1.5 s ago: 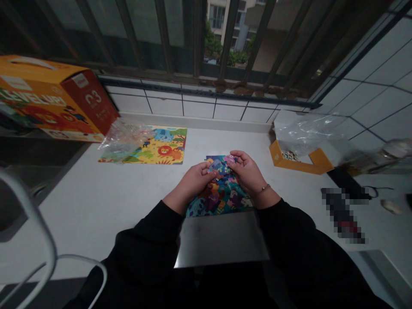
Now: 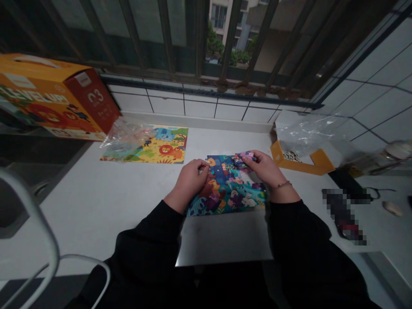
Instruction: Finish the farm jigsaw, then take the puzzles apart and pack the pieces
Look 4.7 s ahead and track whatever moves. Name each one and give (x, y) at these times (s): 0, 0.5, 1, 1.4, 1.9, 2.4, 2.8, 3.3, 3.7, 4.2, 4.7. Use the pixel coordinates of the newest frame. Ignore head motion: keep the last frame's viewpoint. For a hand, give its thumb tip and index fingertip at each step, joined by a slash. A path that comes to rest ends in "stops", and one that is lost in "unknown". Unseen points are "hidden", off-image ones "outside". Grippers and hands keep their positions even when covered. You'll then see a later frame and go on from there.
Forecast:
stack of jigsaw pieces: (247, 157) (242, 179) (235, 165) (230, 165) (232, 168) (225, 171) (244, 158) stops
left hand: (207, 169)/(208, 169) (214, 205)/(211, 192) (212, 207)/(209, 196) (213, 203)/(212, 192) (208, 171)/(208, 167) (215, 170)/(216, 165) (213, 172)/(216, 170) (216, 184)/(221, 176) stops
right hand: (239, 160)/(241, 162) (235, 189)/(234, 182) (228, 174)/(230, 161) (224, 168)/(229, 161) (222, 175)/(224, 162) (217, 179)/(222, 171) (234, 160)/(238, 158) (238, 160)/(242, 161) (236, 160)/(240, 162) (233, 165)/(237, 165) (236, 163)/(241, 161)

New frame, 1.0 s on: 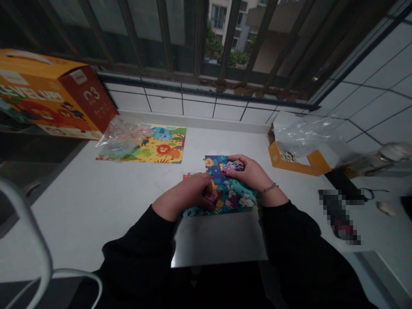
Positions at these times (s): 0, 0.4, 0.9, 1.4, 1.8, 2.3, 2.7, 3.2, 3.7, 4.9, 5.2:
blue animal jigsaw puzzle: (222, 188) (222, 188) (222, 188) (222, 188) (222, 188) (220, 187) (220, 187) (219, 193) (219, 193) (217, 200) (217, 200)
stack of jigsaw pieces: (233, 166) (228, 165) (230, 168) (223, 171) (242, 158) (244, 160) (243, 160) stops
left hand: (210, 207)/(207, 196) (211, 203)/(210, 192) (206, 171)/(206, 167) (213, 170)/(214, 165) (211, 173)/(214, 170) (214, 184)/(219, 177) (213, 184)/(217, 176) (214, 185)/(218, 177) (214, 186)/(216, 178) (218, 177)/(214, 183) (215, 175)/(212, 181)
right hand: (226, 175)/(228, 162) (222, 168)/(227, 161) (220, 175)/(222, 162) (215, 179)/(220, 171) (232, 160)/(237, 159) (236, 160)/(240, 162) (235, 161)/(238, 162) (231, 165)/(235, 165) (234, 163)/(239, 162) (228, 166)/(229, 161) (234, 163)/(234, 157)

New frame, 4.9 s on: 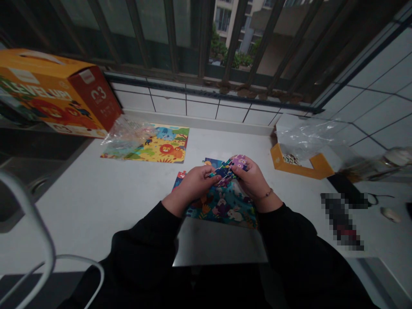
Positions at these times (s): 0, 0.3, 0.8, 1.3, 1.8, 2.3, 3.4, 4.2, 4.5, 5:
stack of jigsaw pieces: (239, 163) (242, 162) (227, 171) (223, 173) (236, 163) (237, 164) (228, 173) (238, 164) (238, 164) (241, 161)
left hand: (220, 178)/(216, 184) (216, 176)/(213, 181) (216, 176)/(221, 178) (216, 170)/(220, 165) (218, 175)/(222, 165) (228, 189)/(227, 187) unknown
right hand: (230, 167)/(231, 162) (236, 164)/(236, 159) (218, 177)/(221, 164) (217, 181)/(221, 167) (227, 167)/(232, 160) (230, 167)/(236, 161) (221, 181)/(221, 170) (228, 164)/(231, 169) (229, 162)/(229, 164) (236, 159)/(235, 157)

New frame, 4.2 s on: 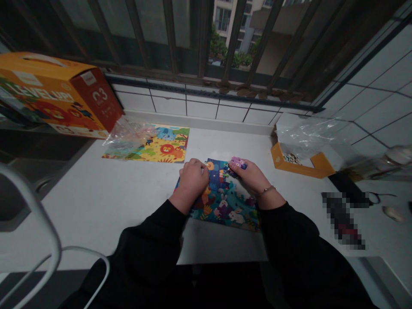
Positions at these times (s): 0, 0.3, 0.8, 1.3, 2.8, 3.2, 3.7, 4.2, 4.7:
stack of jigsaw pieces: (238, 163) (239, 163) (241, 160) hidden (229, 172) (235, 163) (231, 166) (235, 163) (235, 163)
left hand: (206, 167)/(206, 171) (209, 169)/(206, 166) (210, 167)/(211, 167) (207, 167)/(209, 164) (202, 177)/(209, 163) (201, 173)/(206, 164) (213, 173)/(217, 163) (218, 178)/(218, 169) (218, 173)/(213, 179)
right hand: (229, 164)/(232, 169) (230, 162)/(230, 163) (236, 159)/(235, 156) unknown

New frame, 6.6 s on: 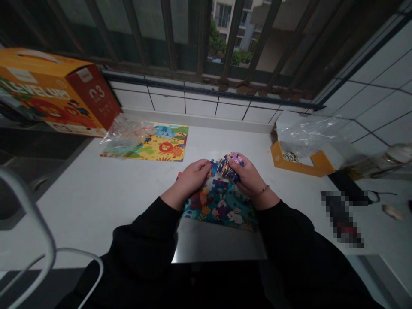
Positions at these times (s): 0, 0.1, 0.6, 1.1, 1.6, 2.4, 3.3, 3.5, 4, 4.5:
stack of jigsaw pieces: (233, 163) (230, 163) (235, 160) (225, 168) (220, 174) (221, 173) (229, 166) (227, 167) (223, 170) (222, 171)
left hand: (213, 163)/(211, 173) (216, 164)/(214, 176) (214, 167)/(210, 173) (217, 166)/(218, 175) (215, 164)/(215, 165) (214, 162)/(218, 161) (215, 172)/(222, 167) (214, 167)/(218, 163) (209, 170)/(216, 168) (210, 166)/(216, 163)
right hand: (228, 160)/(229, 158) (221, 166)/(227, 160) (226, 161)/(233, 156) (215, 177)/(222, 159) (210, 186)/(213, 167) (211, 182)/(213, 172) (220, 169)/(226, 165) (217, 173)/(223, 166) (215, 178)/(220, 168) (214, 181)/(217, 162)

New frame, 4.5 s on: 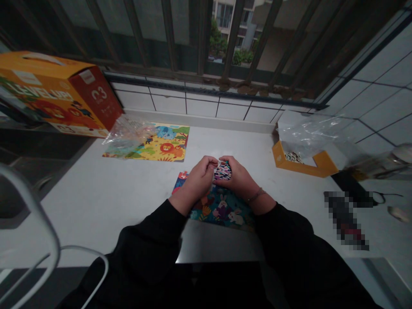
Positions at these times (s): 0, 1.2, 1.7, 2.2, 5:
blue animal jigsaw puzzle: (216, 203) (222, 189) (210, 183) (211, 184) (217, 189)
stack of jigsaw pieces: (223, 171) (232, 165) (228, 168) stops
left hand: (211, 166)/(216, 163) (227, 192)/(227, 187) (187, 164)/(184, 172) (199, 170)/(194, 165) (216, 172)/(213, 167)
right hand: (215, 181)/(218, 162) (223, 171)/(227, 160) (221, 174)/(223, 162) (221, 174)/(224, 163) (218, 170)/(218, 162)

